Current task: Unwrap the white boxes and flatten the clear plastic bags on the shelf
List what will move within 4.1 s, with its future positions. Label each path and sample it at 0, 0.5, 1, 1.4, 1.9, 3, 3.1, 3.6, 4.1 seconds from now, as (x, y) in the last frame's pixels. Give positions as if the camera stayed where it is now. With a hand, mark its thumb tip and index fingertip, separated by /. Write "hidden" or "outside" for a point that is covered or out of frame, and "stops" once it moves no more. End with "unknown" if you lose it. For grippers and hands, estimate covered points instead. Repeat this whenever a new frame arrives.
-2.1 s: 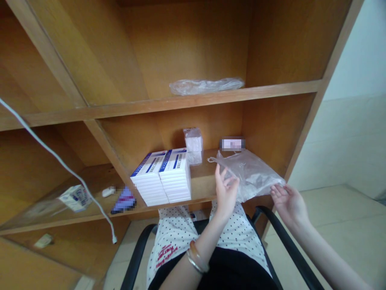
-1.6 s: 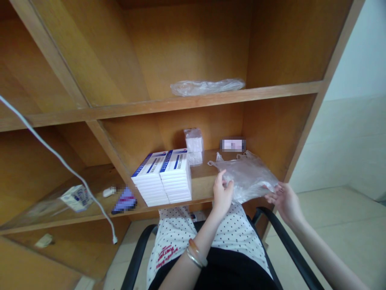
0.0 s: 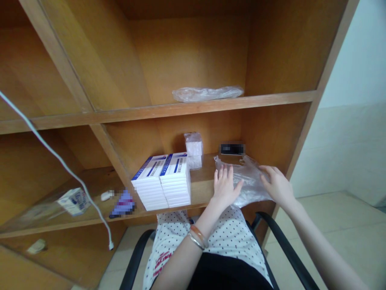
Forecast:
left hand: (244, 181)/(235, 166) (248, 188)/(236, 173) (245, 187)/(230, 174) (239, 173)/(232, 165) (237, 174)/(228, 168) (258, 194)/(238, 176) unknown
right hand: (262, 176)/(258, 167) (262, 180)/(255, 171) (241, 177)/(245, 168) (241, 177)/(246, 168) (242, 177)/(246, 168) (244, 174)/(248, 168) (245, 174)/(248, 168) (235, 160)/(236, 158) (225, 157)/(231, 150)

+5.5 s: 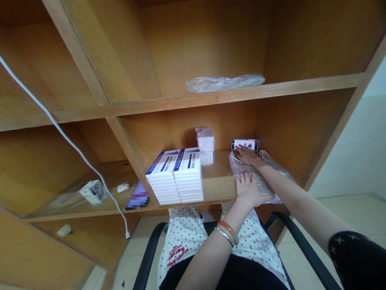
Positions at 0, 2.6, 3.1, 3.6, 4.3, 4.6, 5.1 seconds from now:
clear plastic bag: (261, 178) (285, 196) stops
clear plastic bag: (205, 138) (219, 131) (230, 160) (233, 169) (238, 174) (234, 172) (236, 170)
small stack of white and blue boxes: (206, 141) (219, 133) (226, 161) (222, 170) (229, 170) (227, 170) (231, 168)
left hand: (277, 195)/(254, 173) (234, 169)/(231, 164) (221, 161)/(233, 158) (220, 165)/(226, 162) (225, 166)/(230, 163) (225, 164)/(229, 161) (228, 166)/(224, 158)
right hand: (237, 155)/(236, 148) (229, 121)/(225, 127) (243, 155)/(240, 154) (255, 172)/(265, 173) (257, 181)/(259, 188) (261, 193)/(253, 181) (254, 188)/(239, 159)

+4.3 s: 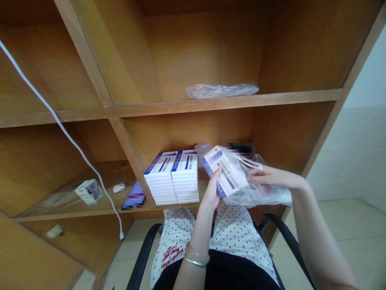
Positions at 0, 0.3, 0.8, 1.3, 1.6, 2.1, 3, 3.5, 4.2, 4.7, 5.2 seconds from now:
clear plastic bag: (232, 176) (229, 174) (231, 172) (239, 168) (231, 168) (213, 154) (155, 147) (170, 149) (176, 151) (179, 152) (181, 152)
small stack of white and blue boxes: (224, 172) (224, 171) (228, 170) (242, 169) (248, 160) (258, 162) (210, 177) (209, 180) stops
left hand: (221, 168)/(225, 166) (220, 166)/(225, 164) (223, 168)/(220, 160) (231, 171)/(235, 173) (219, 166)/(222, 175) (188, 164)/(192, 164) (157, 171)/(140, 161) (168, 166)/(154, 156) (169, 165)/(158, 155) (171, 164)/(162, 155) (171, 164)/(163, 155)
right hand: (249, 182)/(252, 189) (253, 193)/(246, 183) (246, 189)/(234, 162) (247, 165)/(243, 150) (254, 159)/(249, 150) (269, 159)/(254, 151) (215, 169)/(219, 167) (212, 176)/(210, 170) (207, 185)/(210, 166) unknown

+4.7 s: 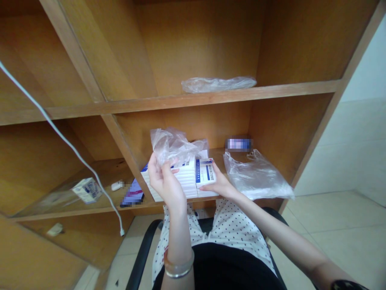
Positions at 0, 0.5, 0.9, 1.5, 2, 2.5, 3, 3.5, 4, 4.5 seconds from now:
clear plastic bag: (175, 148) (177, 149) (180, 148) (206, 145) (198, 160) (198, 155) (194, 156) (197, 151) (194, 152) (202, 157)
left hand: (167, 161)/(158, 152) (167, 161)/(159, 152) (170, 161)/(162, 151) (186, 157)/(176, 152) (178, 155)/(161, 150) (187, 157)/(170, 148) (183, 157)/(162, 149) (182, 163)/(171, 146) (164, 159)/(160, 155) (176, 160)/(171, 157)

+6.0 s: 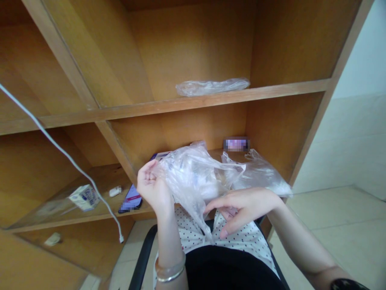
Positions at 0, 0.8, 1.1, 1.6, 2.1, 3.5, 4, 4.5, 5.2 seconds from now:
clear plastic bag: (192, 177) (193, 186) (193, 188) (188, 184) (193, 183) (242, 202) (241, 211) (239, 197) (214, 177)
left hand: (164, 165)/(156, 162) (162, 166)/(155, 163) (157, 168)/(153, 164) (156, 169)/(148, 163) (160, 167)/(161, 161) (217, 184)/(215, 173) (201, 179)/(196, 189) (201, 182)/(195, 180) (169, 165)/(171, 173)
right hand: (223, 241)/(201, 218) (225, 276)/(205, 257) (225, 274)/(216, 264) (227, 248)/(216, 241) (228, 172)/(229, 175) (238, 151)/(238, 157) (257, 141)/(255, 141) (259, 138)/(258, 143) (258, 148)/(262, 129)

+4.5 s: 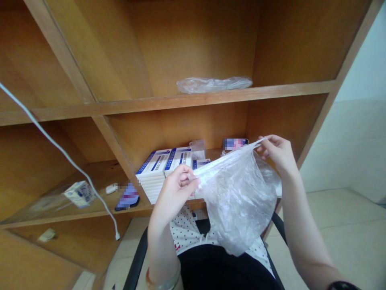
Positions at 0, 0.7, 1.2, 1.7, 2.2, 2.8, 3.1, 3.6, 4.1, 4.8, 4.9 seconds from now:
clear plastic bag: (238, 197) (213, 177) (235, 166) (251, 165) (250, 173) (252, 175) (250, 177) stops
left hand: (201, 181)/(195, 179) (168, 163)/(170, 172) (208, 168)/(201, 166) (240, 181)/(239, 186) (242, 186)/(238, 186) (257, 178)/(237, 165) (256, 179)/(234, 167) (242, 165)/(231, 158) (241, 167)/(225, 160) (258, 177)/(247, 167) (260, 180)/(247, 169)
right hand: (260, 139)/(259, 143) (259, 149)/(263, 129) (248, 162)/(246, 142) (265, 151)/(261, 140) (262, 162)/(257, 155) (248, 158)/(245, 153) (248, 163)/(250, 156) stops

